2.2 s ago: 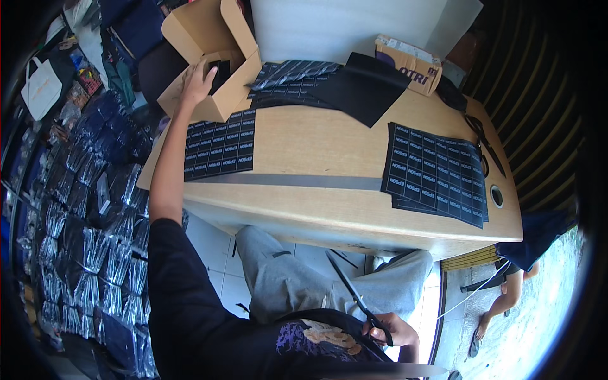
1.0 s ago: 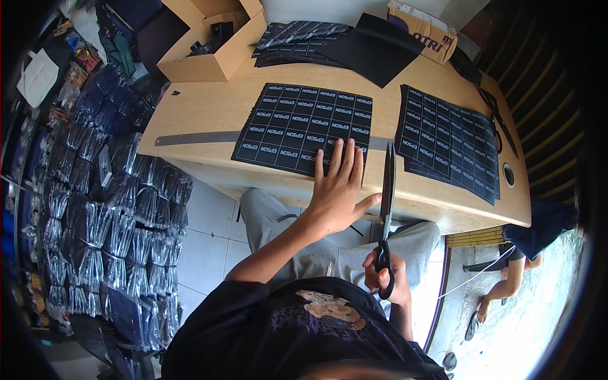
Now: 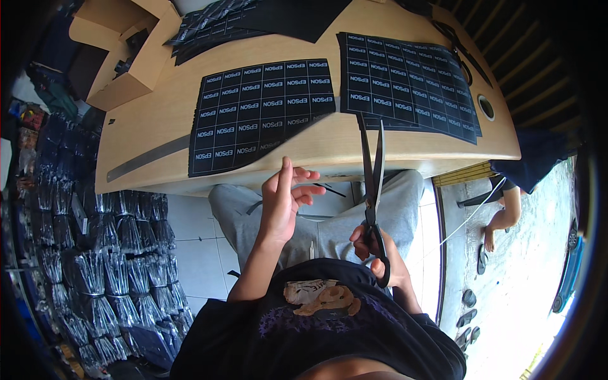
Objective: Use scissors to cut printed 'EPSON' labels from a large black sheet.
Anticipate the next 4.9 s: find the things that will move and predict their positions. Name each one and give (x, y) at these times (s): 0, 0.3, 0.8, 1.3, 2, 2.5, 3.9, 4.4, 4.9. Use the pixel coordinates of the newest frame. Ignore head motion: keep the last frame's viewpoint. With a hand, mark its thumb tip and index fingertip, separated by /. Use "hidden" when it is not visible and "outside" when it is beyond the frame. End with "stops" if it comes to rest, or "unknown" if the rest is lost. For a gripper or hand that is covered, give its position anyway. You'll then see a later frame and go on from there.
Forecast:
large black-handled scissors: (371, 207) (378, 214) (373, 217) (376, 237) (351, 237) (345, 231) (337, 221) stops
black EPSON label sheet: (264, 112) (267, 115) (267, 115) (267, 138) (269, 145) (274, 148) (271, 145) stops
left hand: (281, 159)/(306, 175) (298, 184)/(306, 194) (271, 149)/(309, 175) (289, 169)/(315, 170) (319, 183)/(318, 177) stops
right hand: (376, 266)/(356, 239) (378, 268)/(361, 242) (370, 268)/(360, 246) (379, 290)/(371, 269) (361, 290)/(349, 272) (354, 285)/(340, 269) (347, 270)/(339, 265) (342, 267)/(338, 269) (340, 263)/(337, 270)

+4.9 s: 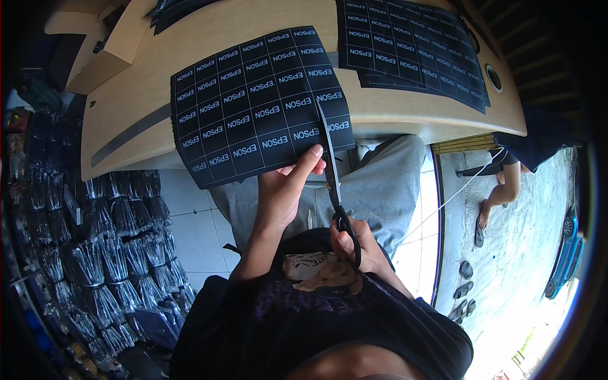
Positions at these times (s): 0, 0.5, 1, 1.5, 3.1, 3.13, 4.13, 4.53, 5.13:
large black-handled scissors: (333, 190) (330, 184) (327, 181) (328, 175) (326, 171) (326, 171) (333, 156) stops
black EPSON label sheet: (258, 104) (257, 104) (261, 107) (263, 107) (259, 112) (259, 111) (265, 117) stops
left hand: (317, 151)/(311, 142) (309, 135)/(306, 130) (309, 143)/(306, 136) (310, 148)/(308, 141) (310, 150)/(308, 145) (310, 150)/(308, 144) (317, 167)/(317, 169) stops
right hand: (340, 235)/(337, 242) (336, 236)/(333, 239) (337, 234)/(328, 232) (338, 231)/(327, 226) (328, 217)/(324, 225) (328, 217)/(324, 225) (333, 208)/(313, 201) (328, 204)/(312, 201) (335, 205)/(315, 200)

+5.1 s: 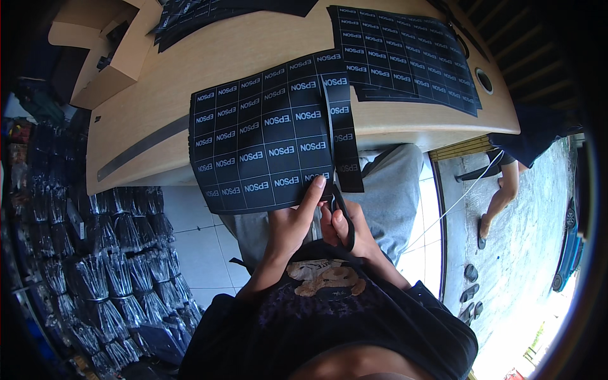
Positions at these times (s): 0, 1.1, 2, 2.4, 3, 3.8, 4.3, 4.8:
large black-handled scissors: (332, 166) (339, 155) (339, 155) (340, 153) (343, 150) (341, 144) (343, 144) (346, 147)
black EPSON label sheet: (268, 135) (274, 138) (275, 144) (275, 153) (279, 160) (287, 157) (287, 158) (287, 169)
left hand: (318, 179)/(319, 180) (323, 191)/(322, 191) (326, 199)/(320, 189) (326, 210)/(320, 196) (302, 139)/(281, 94) (311, 89)/(307, 69) (314, 91)/(306, 78) (309, 96)/(316, 84)
right hand: (338, 214)/(319, 210) (339, 197)/(326, 215) (345, 200)/(327, 210) (346, 194)/(330, 202) (352, 183)/(345, 202) (357, 186)/(340, 195) (360, 197)/(350, 205) (364, 201)/(353, 207)

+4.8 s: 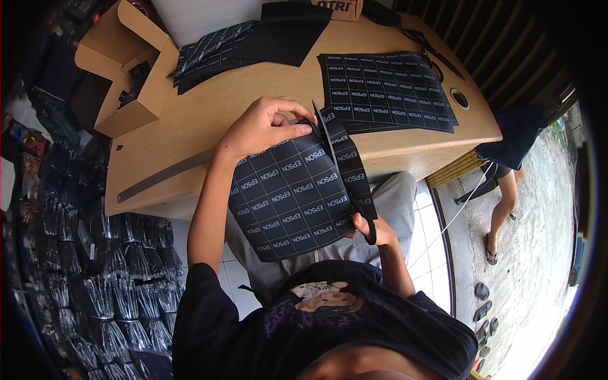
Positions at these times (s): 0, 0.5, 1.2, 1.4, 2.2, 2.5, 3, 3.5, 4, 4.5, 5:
large black-handled scissors: (337, 175) (335, 188) (330, 189) (329, 189) (325, 188) (323, 187) (322, 188) (339, 187) (350, 193) (404, 150) (282, 139)
black EPSON label sheet: (289, 195) (275, 202) (263, 190) (264, 186) (264, 189) (264, 190) (261, 190) (263, 162) (259, 117) stops
narrow strip of EPSON labels: hidden hidden hidden hidden hidden hidden hidden (326, 119) (293, 60) (262, 71) (234, 202)
left hand: (304, 134)/(309, 124) (299, 140)/(310, 124) (300, 160)/(317, 131) (299, 161)/(315, 132) (298, 163)/(316, 133) (299, 162)/(317, 131) (297, 163)/(315, 131) (274, 100)/(292, 80) (272, 54)/(271, 40) (260, 51)/(254, 26) (232, 212)/(188, 185)
right hand: (354, 217)/(348, 228) (360, 227)/(343, 226) (363, 229)/(346, 234) (362, 231)/(343, 232) (349, 224)/(347, 237) (347, 225)/(347, 238) (342, 227)/(344, 241) (364, 232)/(356, 243) (368, 233)/(361, 245) (403, 219)/(371, 189) (252, 219)/(255, 200)

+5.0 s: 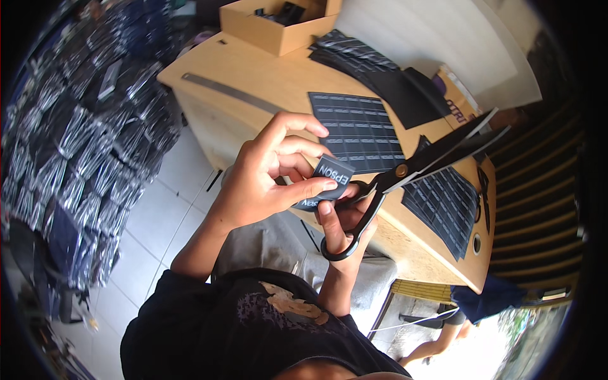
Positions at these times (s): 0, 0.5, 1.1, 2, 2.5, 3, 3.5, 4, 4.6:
large black-handled scissors: (397, 174) (338, 150) (332, 206) (322, 252) (322, 254) (320, 253) (318, 254) stops
narrow strip of EPSON labels: (328, 180) (284, 180) (273, 175) (287, 219) (290, 222) (289, 223) (288, 225) (287, 227) (285, 230)
left hand: (324, 185)/(315, 135) (278, 197)/(262, 165) (276, 189)/(275, 152) (282, 237)/(303, 202) (285, 240)/(306, 208) (285, 240)/(305, 208) (285, 240)/(306, 209) (284, 243)/(304, 208) (283, 245)/(302, 209)
right hand: (321, 203)/(336, 192) (284, 199)/(296, 194) (331, 269)/(321, 241) (355, 293)/(338, 285) (355, 294)/(337, 286) (354, 291)/(337, 288) (355, 293)/(337, 290) (354, 296)/(330, 289) (350, 298)/(332, 292)

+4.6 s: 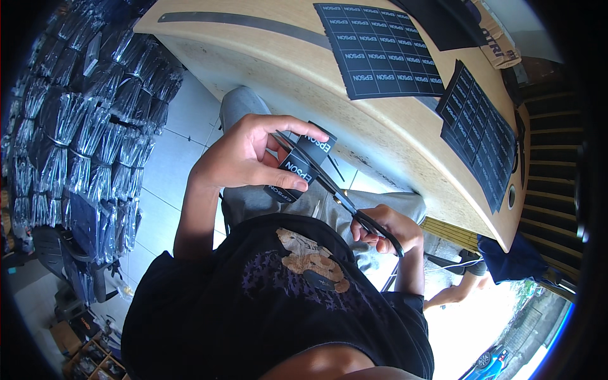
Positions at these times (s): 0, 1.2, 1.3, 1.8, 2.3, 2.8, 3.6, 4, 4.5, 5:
large black-handled scissors: (340, 198) (337, 199) (337, 199) (336, 200) (334, 201) (352, 197) (428, 167) (443, 115) (440, 120) (372, 192)
narrow strip of EPSON labels: (299, 168) (297, 175) (297, 175) (287, 185) (282, 184) (277, 182) (366, 70) (378, 122) (355, 109) (314, 118)
single small EPSON label: hidden hidden hidden hidden hidden (331, 109) (447, 69) stops
left hand: (299, 188)/(321, 139) (296, 199)/(318, 151) stops
right hand: (381, 253)/(359, 239) (378, 258)/(354, 242) (378, 258)/(354, 242) (378, 258)/(354, 242) (368, 253)/(356, 243) (380, 255)/(369, 244) (405, 235)/(381, 196) (371, 141)/(387, 124) (435, 201)/(384, 160) (397, 262)/(373, 229)

